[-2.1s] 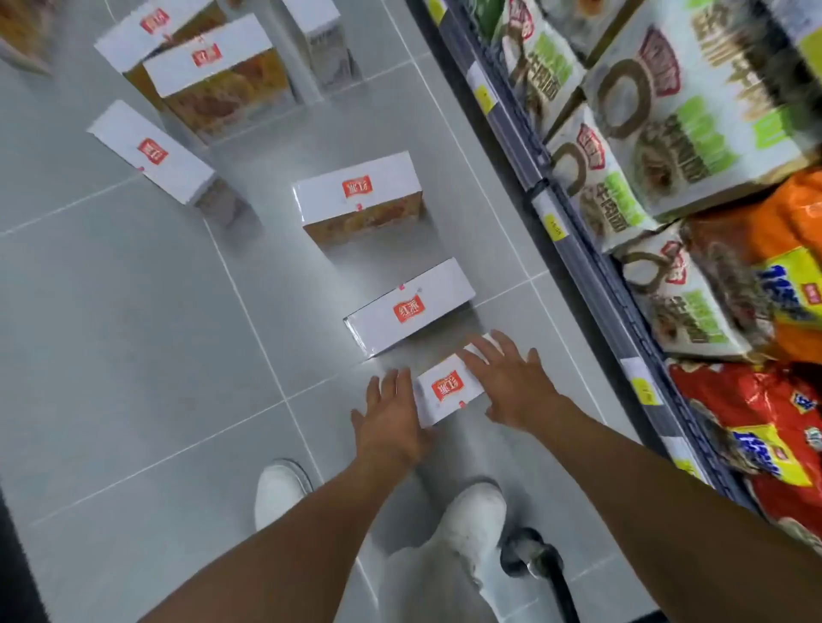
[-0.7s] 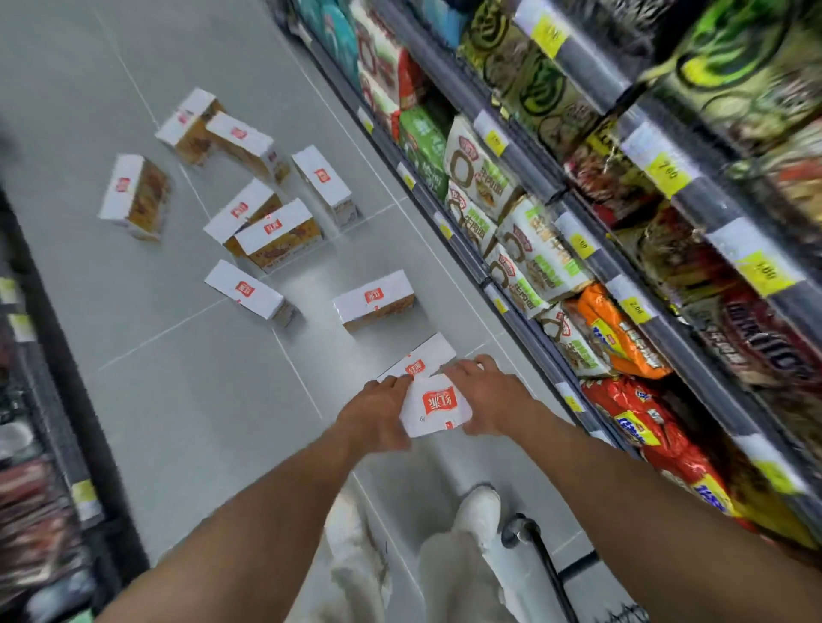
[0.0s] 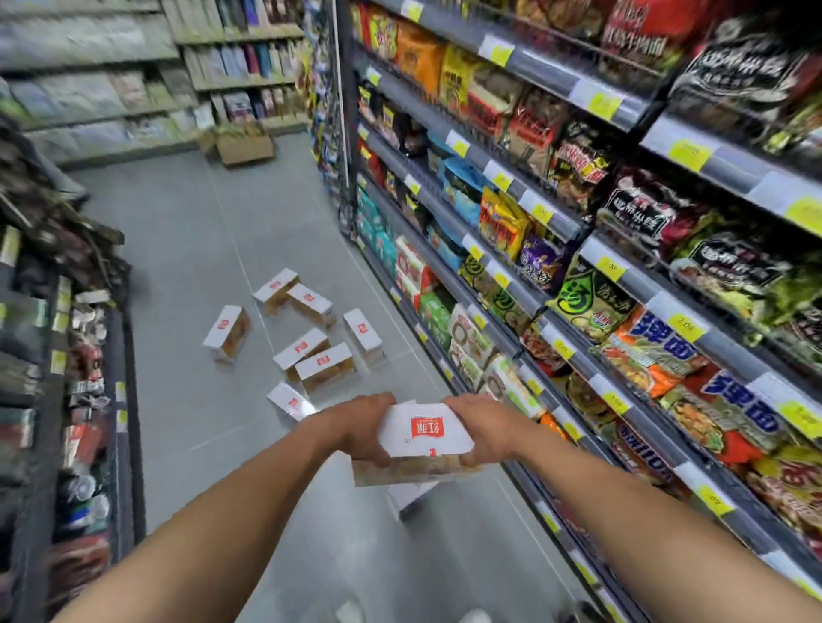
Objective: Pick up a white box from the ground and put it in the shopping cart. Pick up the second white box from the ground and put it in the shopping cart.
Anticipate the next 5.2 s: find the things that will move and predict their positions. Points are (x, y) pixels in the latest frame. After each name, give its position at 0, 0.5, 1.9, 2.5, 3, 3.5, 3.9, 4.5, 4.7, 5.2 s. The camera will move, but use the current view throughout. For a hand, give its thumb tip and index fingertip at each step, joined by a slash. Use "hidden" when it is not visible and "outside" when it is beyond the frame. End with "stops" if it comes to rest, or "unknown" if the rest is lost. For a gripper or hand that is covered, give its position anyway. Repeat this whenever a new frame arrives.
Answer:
white box with red logo: (426, 432) (457, 417) outside outside outside outside outside stops
left hand: (399, 460)/(398, 408) (415, 431)/(440, 378) outside outside outside outside outside outside outside (511, 449)/(517, 433)
right hand: (455, 461)/(442, 414) (475, 463)/(480, 409) outside outside outside outside outside outside outside (557, 533)/(601, 502)

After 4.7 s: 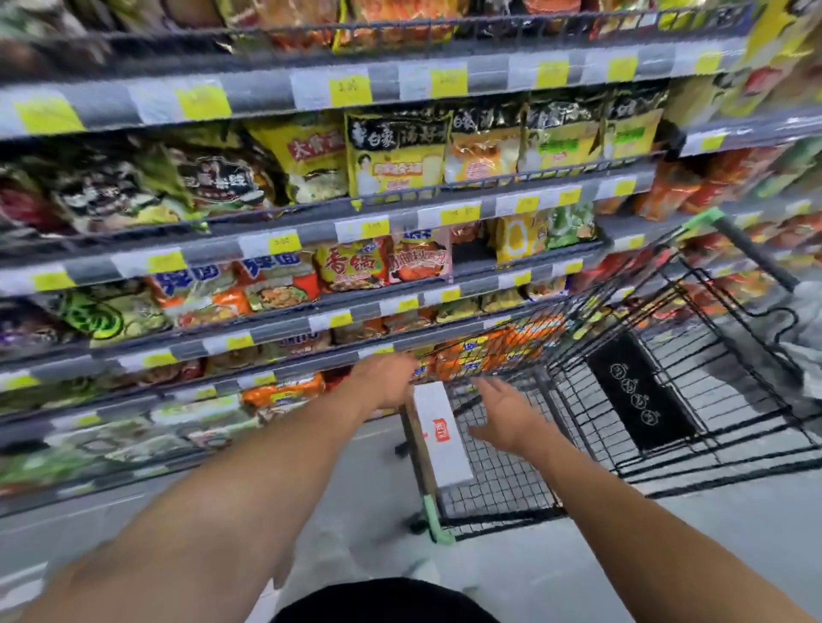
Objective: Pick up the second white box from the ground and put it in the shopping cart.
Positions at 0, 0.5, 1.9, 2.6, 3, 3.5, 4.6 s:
white box with red logo: hidden (251, 554) (251, 554) (255, 556) (214, 569) outside (174, 536)
left hand: (412, 388)/(409, 374) (194, 506)/(188, 483) (218, 596)/(184, 592) (271, 567)/(238, 569) (227, 586)/(191, 576) outside (125, 603)/(157, 487)
right hand: (464, 427)/(472, 373) (288, 490)/(285, 428) (240, 527)/(206, 526) (266, 547)/(232, 552) (231, 559)/(192, 557) (157, 591)/(95, 581) (235, 560)/(206, 472)

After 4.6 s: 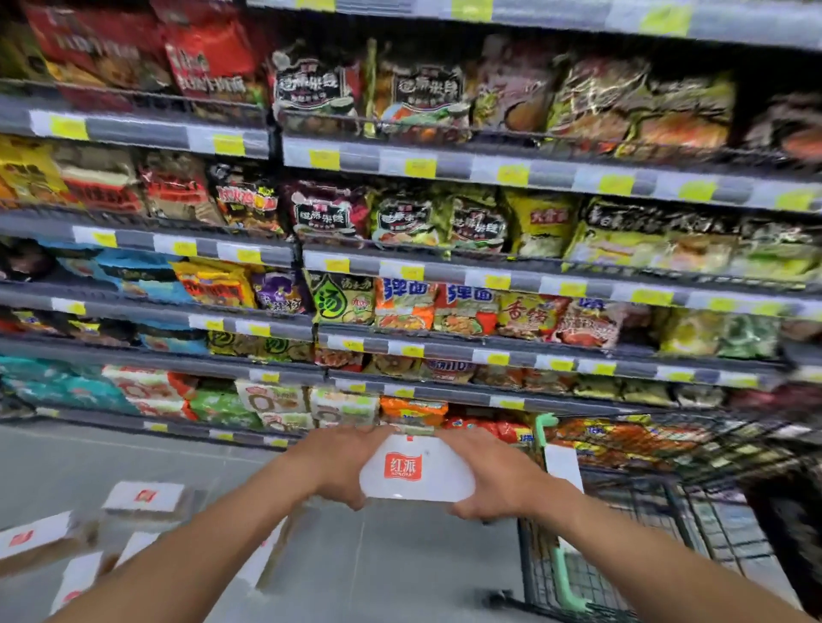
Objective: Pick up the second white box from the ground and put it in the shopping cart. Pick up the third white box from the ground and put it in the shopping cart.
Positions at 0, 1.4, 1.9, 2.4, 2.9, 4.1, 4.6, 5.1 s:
white box with red logo: (405, 468) (657, 477) (630, 490) (606, 495) (605, 484) stops
left hand: (366, 500)/(396, 427) (636, 454)/(674, 462) (615, 470)/(648, 483) (591, 475)/(618, 488) (608, 475)/(633, 492) (461, 460)/(464, 421) (198, 550)/(182, 503) (181, 549)/(152, 522)
right hand: (448, 505)/(433, 430) (643, 508)/(701, 507) (624, 517)/(666, 527) (603, 535)/(635, 534) (617, 537)/(653, 533) (535, 504)/(535, 451) (316, 503)/(320, 444) (264, 470)/(241, 441)

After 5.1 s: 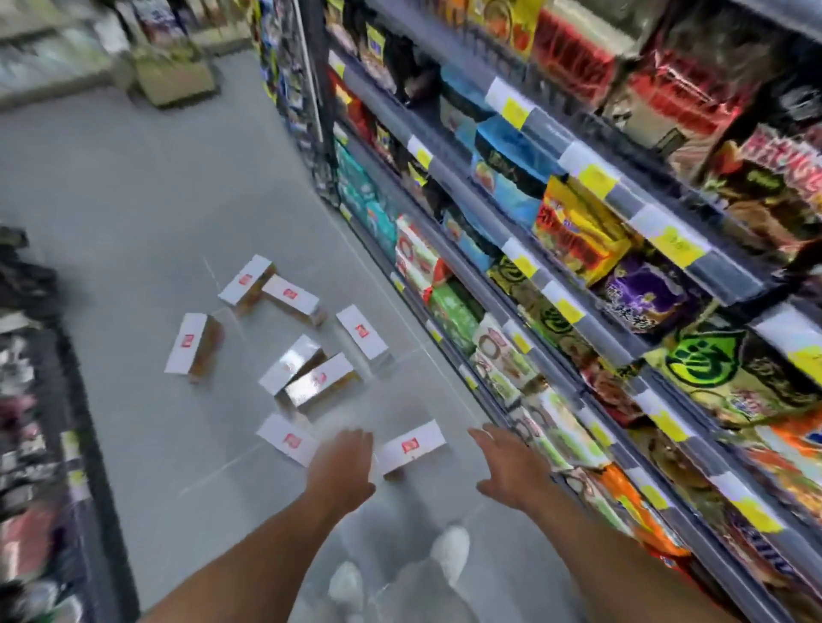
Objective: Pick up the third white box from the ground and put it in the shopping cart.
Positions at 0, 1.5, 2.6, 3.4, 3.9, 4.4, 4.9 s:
white box with red logo: (411, 446) (412, 448) (433, 416) outside outside outside outside
left hand: (373, 480)/(367, 427) (398, 469)/(398, 437) (388, 427)/(421, 376) outside outside outside outside
right hand: (478, 481)/(474, 423) (417, 454)/(417, 416) (440, 459)/(454, 399) outside outside outside outside

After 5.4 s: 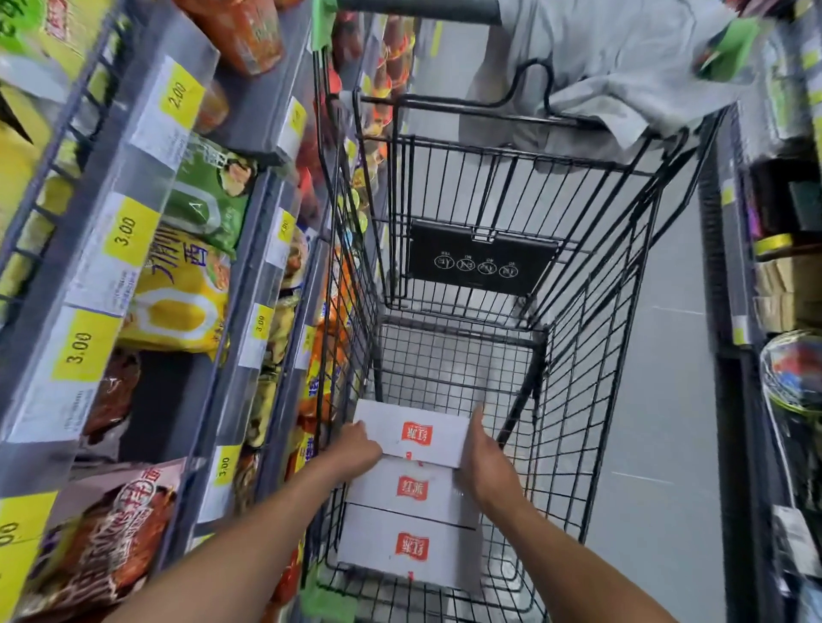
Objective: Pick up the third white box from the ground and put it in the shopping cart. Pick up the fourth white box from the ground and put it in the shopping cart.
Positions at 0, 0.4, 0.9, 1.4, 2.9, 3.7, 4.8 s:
left hand: (371, 450)/(371, 442) (382, 455)/(371, 438) (416, 479)/(388, 458) outside outside outside outside
right hand: (453, 427)/(459, 421) (457, 480)/(464, 429) (498, 500)/(490, 445) outside/(460, 572) outside outside outside

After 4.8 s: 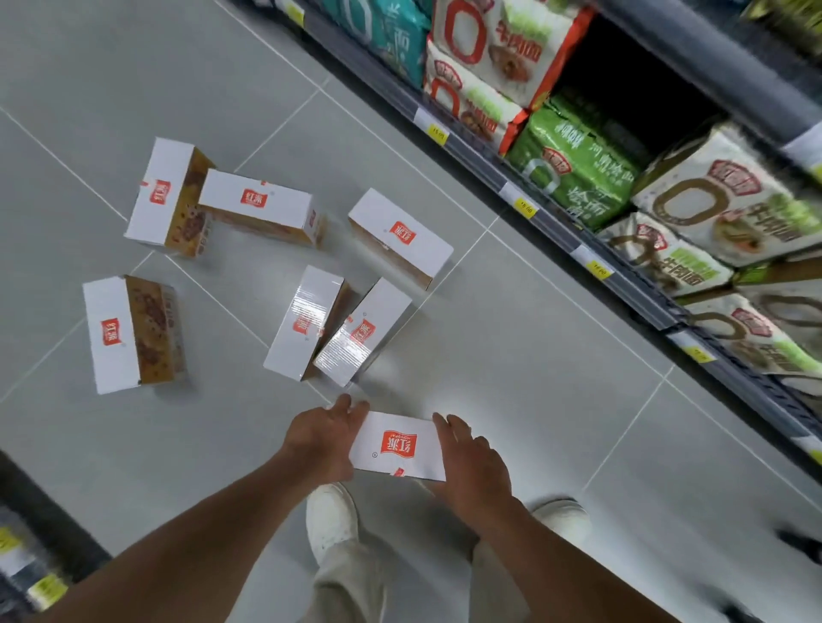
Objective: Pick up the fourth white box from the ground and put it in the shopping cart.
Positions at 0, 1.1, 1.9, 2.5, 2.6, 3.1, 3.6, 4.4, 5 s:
white box with red logo: (398, 444) hidden hidden hidden hidden hidden hidden outside outside

